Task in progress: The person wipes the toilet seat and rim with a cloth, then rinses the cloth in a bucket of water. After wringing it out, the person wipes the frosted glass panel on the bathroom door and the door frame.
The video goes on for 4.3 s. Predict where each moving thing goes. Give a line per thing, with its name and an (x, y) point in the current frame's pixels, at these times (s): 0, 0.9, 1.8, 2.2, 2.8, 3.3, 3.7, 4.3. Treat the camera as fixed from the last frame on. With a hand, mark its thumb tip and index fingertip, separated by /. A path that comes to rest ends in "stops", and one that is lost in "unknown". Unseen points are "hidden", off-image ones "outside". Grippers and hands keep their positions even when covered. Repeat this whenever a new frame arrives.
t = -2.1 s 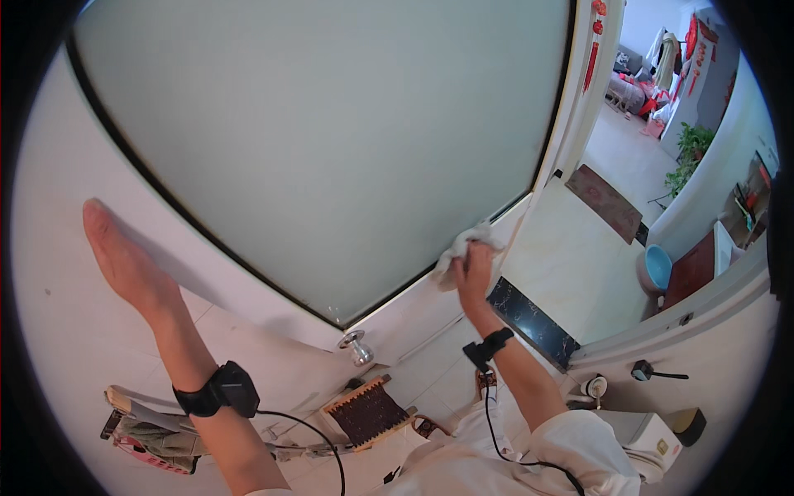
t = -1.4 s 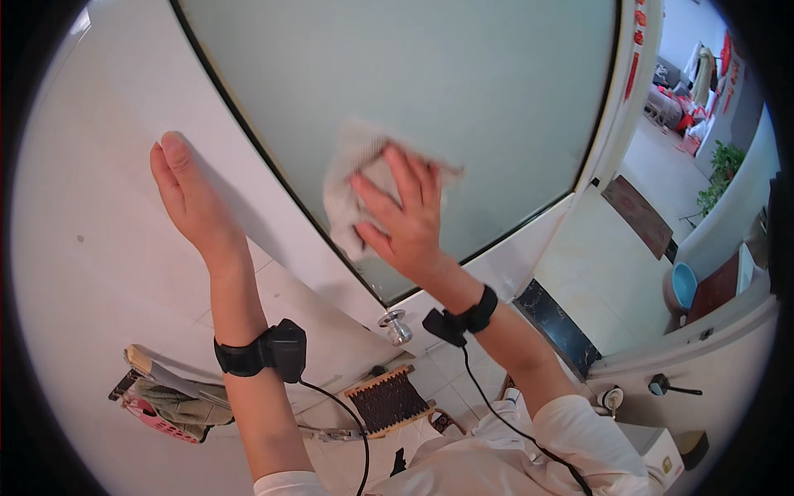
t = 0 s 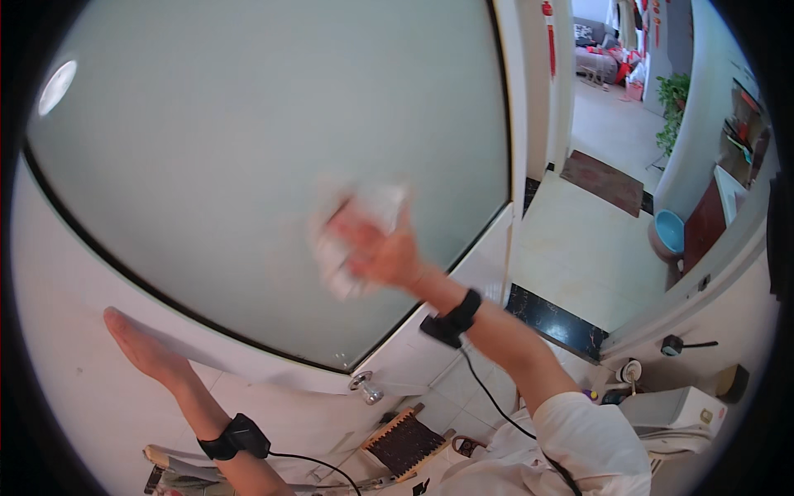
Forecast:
white cleaning cloth: (356, 236) (467, 182) (416, 241) (427, 190) (349, 202) (463, 79) (471, 129) outside
left hand: (109, 314)/(106, 303) (116, 309)/(113, 296) (116, 313)/(112, 303) (110, 317)/(108, 306) (115, 326)/(112, 319) (114, 340)/(111, 336) (119, 349)/(115, 345) (138, 340)/(133, 335)
right hand: (357, 259)/(346, 215) (451, 185)/(471, 161) (402, 260)/(412, 225) (407, 227)/(416, 188) (348, 243)/(340, 205) (436, 111)/(446, 67) (462, 156)/(455, 123) unknown

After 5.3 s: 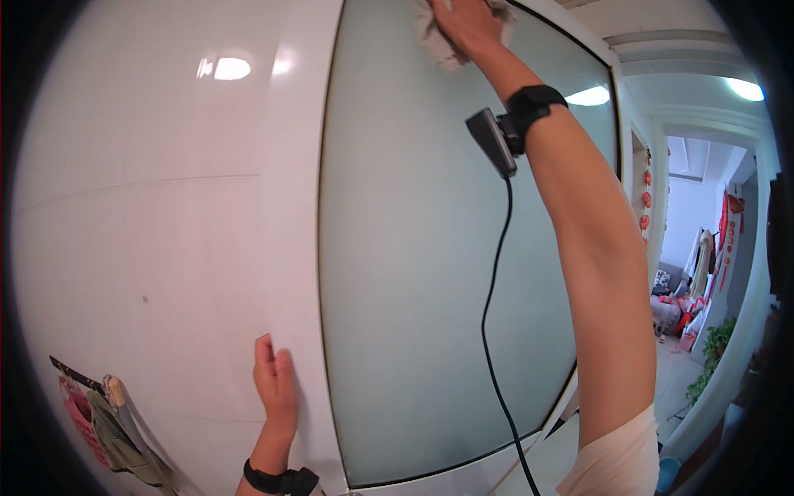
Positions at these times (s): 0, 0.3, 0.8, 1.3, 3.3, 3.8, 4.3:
white cleaning cloth: (457, 30) (386, 60) (376, 276) (375, 475) (578, 340) (568, 378) (580, 362)
left hand: (279, 351)/(281, 338) (289, 350)/(290, 337) (290, 343)/(290, 331) (266, 334)/(255, 315) unknown
right hand: outside outside (351, 286)/(349, 234) (359, 487)/(351, 478) (559, 360)/(578, 337) (558, 388)/(571, 367) (568, 368)/(583, 348)

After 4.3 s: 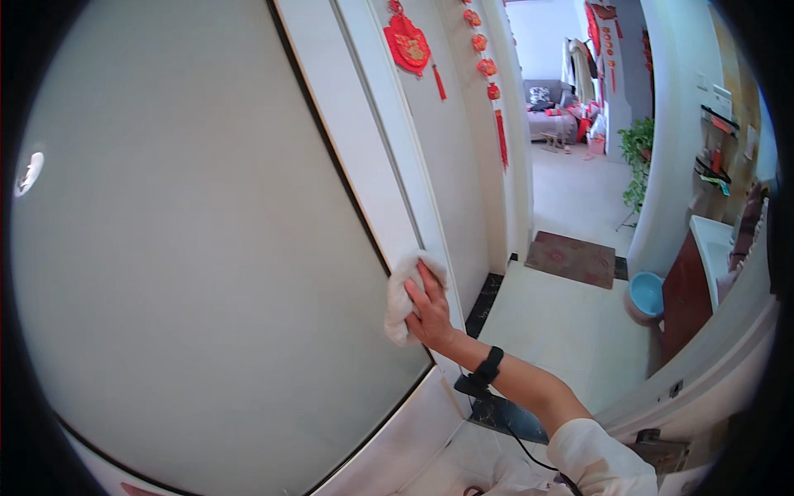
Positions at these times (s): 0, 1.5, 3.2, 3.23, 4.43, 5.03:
white cleaning cloth: (412, 293) (400, 171) outside outside (370, 112) (408, 175)
right hand: (403, 304)/(402, 275) (395, 180)/(385, 149) outside outside (380, 130)/(366, 105) (421, 201)/(418, 195)

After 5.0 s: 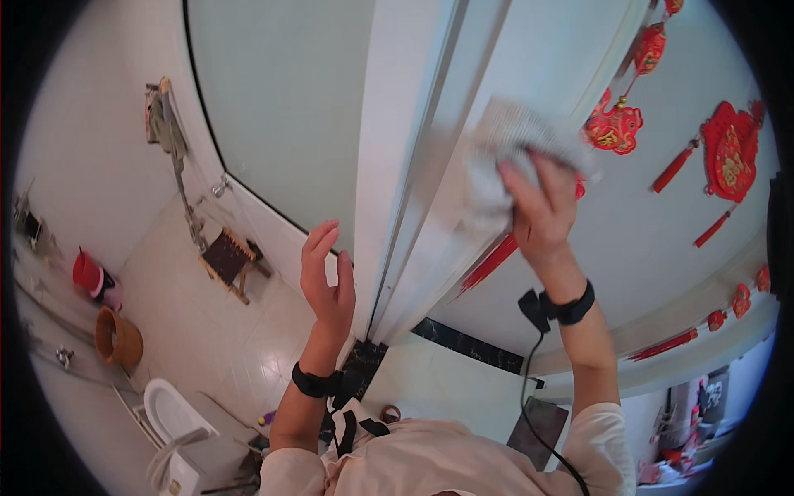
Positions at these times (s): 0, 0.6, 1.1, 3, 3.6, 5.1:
white cleaning cloth: (515, 159) (423, 285) (391, 302) (366, 299) (380, 264) (358, 278)
left hand: (342, 254)/(339, 232) (381, 304)/(378, 294) (374, 303)/(399, 290) (370, 299)/(366, 299) (400, 279)/(376, 261) (363, 278)/(356, 272)
right hand: (494, 193)/(482, 174) (424, 306)/(415, 300) (407, 321)/(390, 299) (512, 189)/(512, 169) (520, 187)/(515, 170) (528, 201)/(529, 181)

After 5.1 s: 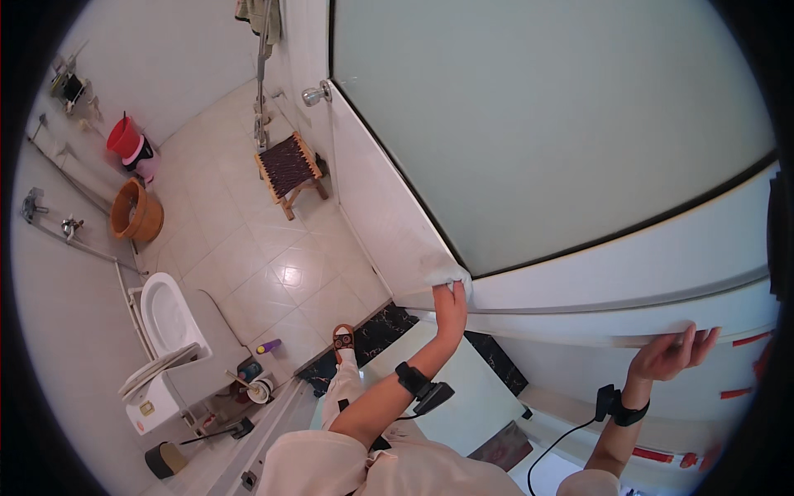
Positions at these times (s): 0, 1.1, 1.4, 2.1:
white cleaning cloth: (449, 277) (344, 104) (346, 116) (348, 55)
left hand: (457, 280)/(450, 268) (343, 102)/(339, 115) (349, 114)/(338, 120) (310, 76)/(316, 84)
right hand: (681, 336)/(696, 324) (668, 393)/(696, 385) (408, 226)/(400, 202) (344, 81)/(332, 58)

